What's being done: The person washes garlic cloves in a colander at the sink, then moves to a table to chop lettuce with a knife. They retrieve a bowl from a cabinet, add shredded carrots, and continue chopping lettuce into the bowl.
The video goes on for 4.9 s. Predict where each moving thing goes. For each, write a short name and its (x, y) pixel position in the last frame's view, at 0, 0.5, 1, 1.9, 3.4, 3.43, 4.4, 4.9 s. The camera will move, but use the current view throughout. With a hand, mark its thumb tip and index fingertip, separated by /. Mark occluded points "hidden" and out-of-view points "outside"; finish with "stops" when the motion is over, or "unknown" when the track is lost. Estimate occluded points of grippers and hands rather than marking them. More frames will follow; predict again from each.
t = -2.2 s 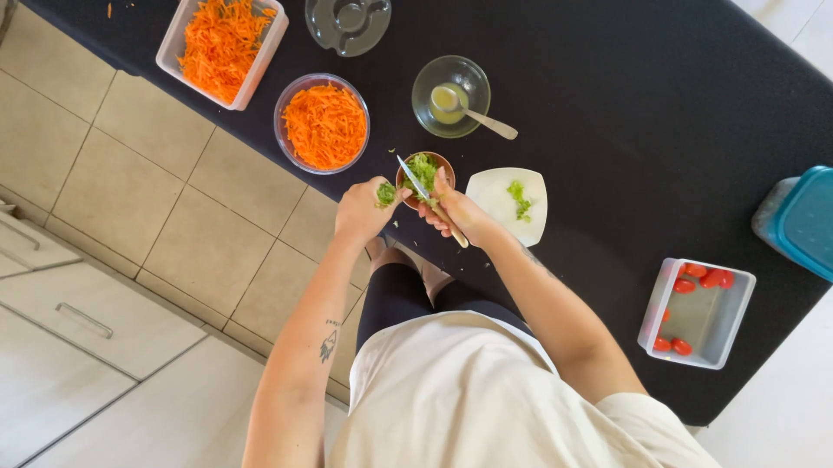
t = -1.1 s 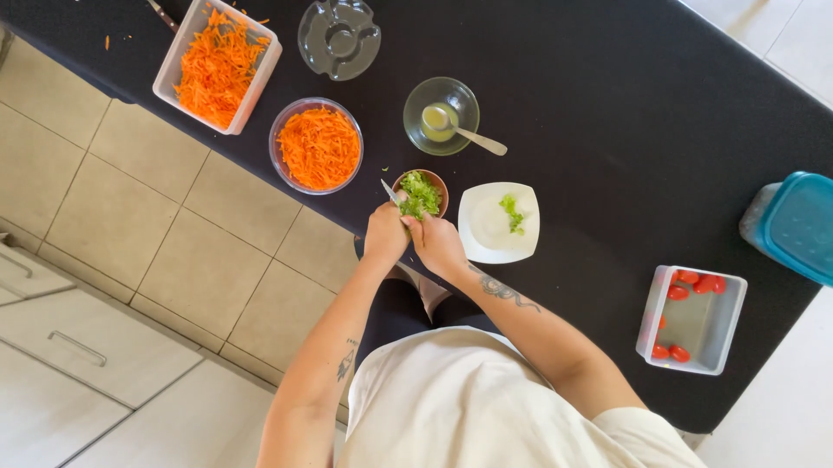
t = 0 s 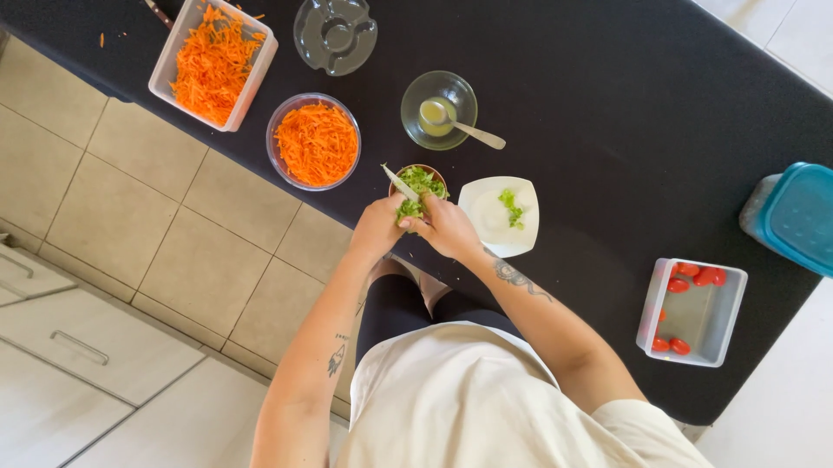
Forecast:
knife with cream handle: (413, 196) (398, 192) (404, 194) (400, 183) (401, 182) (401, 183) (428, 230) (429, 225)
left hand: (410, 220)/(406, 212) (407, 203)/(405, 210) (411, 212)/(400, 200) (407, 198)/(408, 203) (407, 197)/(409, 202) (407, 198)/(409, 204) (411, 198)/(402, 195) (403, 208)/(401, 202)
right hand: (400, 224)/(427, 219) (404, 205)/(420, 228) (398, 211)/(422, 230) (407, 201)/(418, 234) (408, 195)/(414, 229) (407, 196)/(414, 230) (421, 190)/(420, 225) (436, 182)/(424, 216)

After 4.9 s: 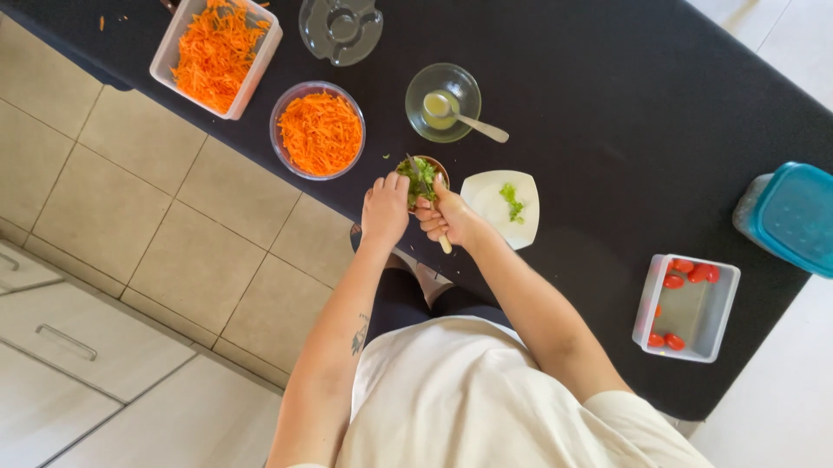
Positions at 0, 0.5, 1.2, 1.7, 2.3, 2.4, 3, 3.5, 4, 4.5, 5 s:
knife with cream handle: (432, 212) (446, 216) (411, 177) (412, 179) (410, 178) (411, 175) (437, 190) (486, 196) (511, 220) stops
small brown bowl: (422, 183) (422, 183) (422, 183) (422, 183) (422, 183) (422, 183) (422, 183) (422, 183) (418, 180) (403, 186) (305, 122)
bunch of green lettuce: (413, 189) (403, 189) (403, 189) (403, 189) (403, 191) (407, 188) (423, 187) (424, 182) (428, 178) (409, 187) (311, 125)
left hand: (405, 195)/(404, 189) (401, 192)/(401, 183) (411, 193)/(408, 193) (408, 192)/(397, 179) (402, 194)/(395, 179) (401, 193)/(401, 177) (420, 178)/(421, 173) (405, 191)/(412, 175) (434, 202)/(428, 169) (421, 221)/(397, 145) (328, 174)/(275, 92)
right hand: (439, 169)/(428, 203) (452, 170)/(438, 212) (413, 190)/(430, 216) (411, 185)/(425, 220) (414, 186)/(430, 217) (417, 192)/(435, 212) (438, 225)/(444, 196) (509, 217)/(496, 196) (464, 205)/(471, 201) (436, 192)/(437, 179) (328, 138)/(344, 109)

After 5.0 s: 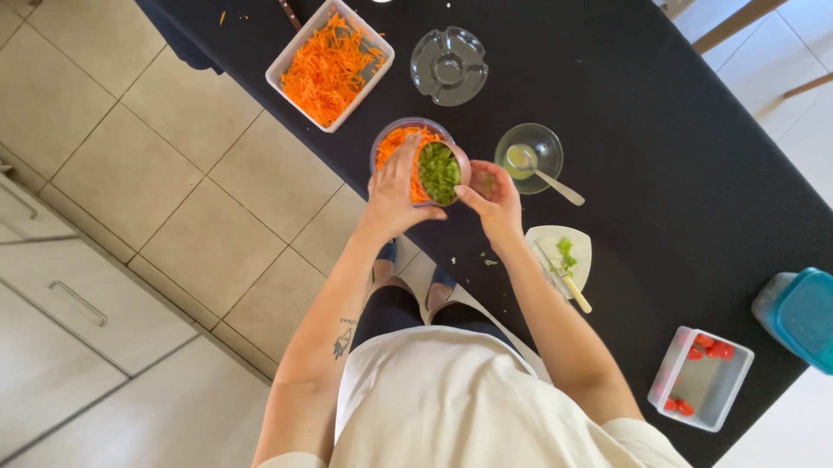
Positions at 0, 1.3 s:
small brown bowl: (441, 173) (509, 229)
bunch of green lettuce: (439, 173) (427, 157)
left hand: (449, 221)/(418, 140) (395, 183)/(406, 172)

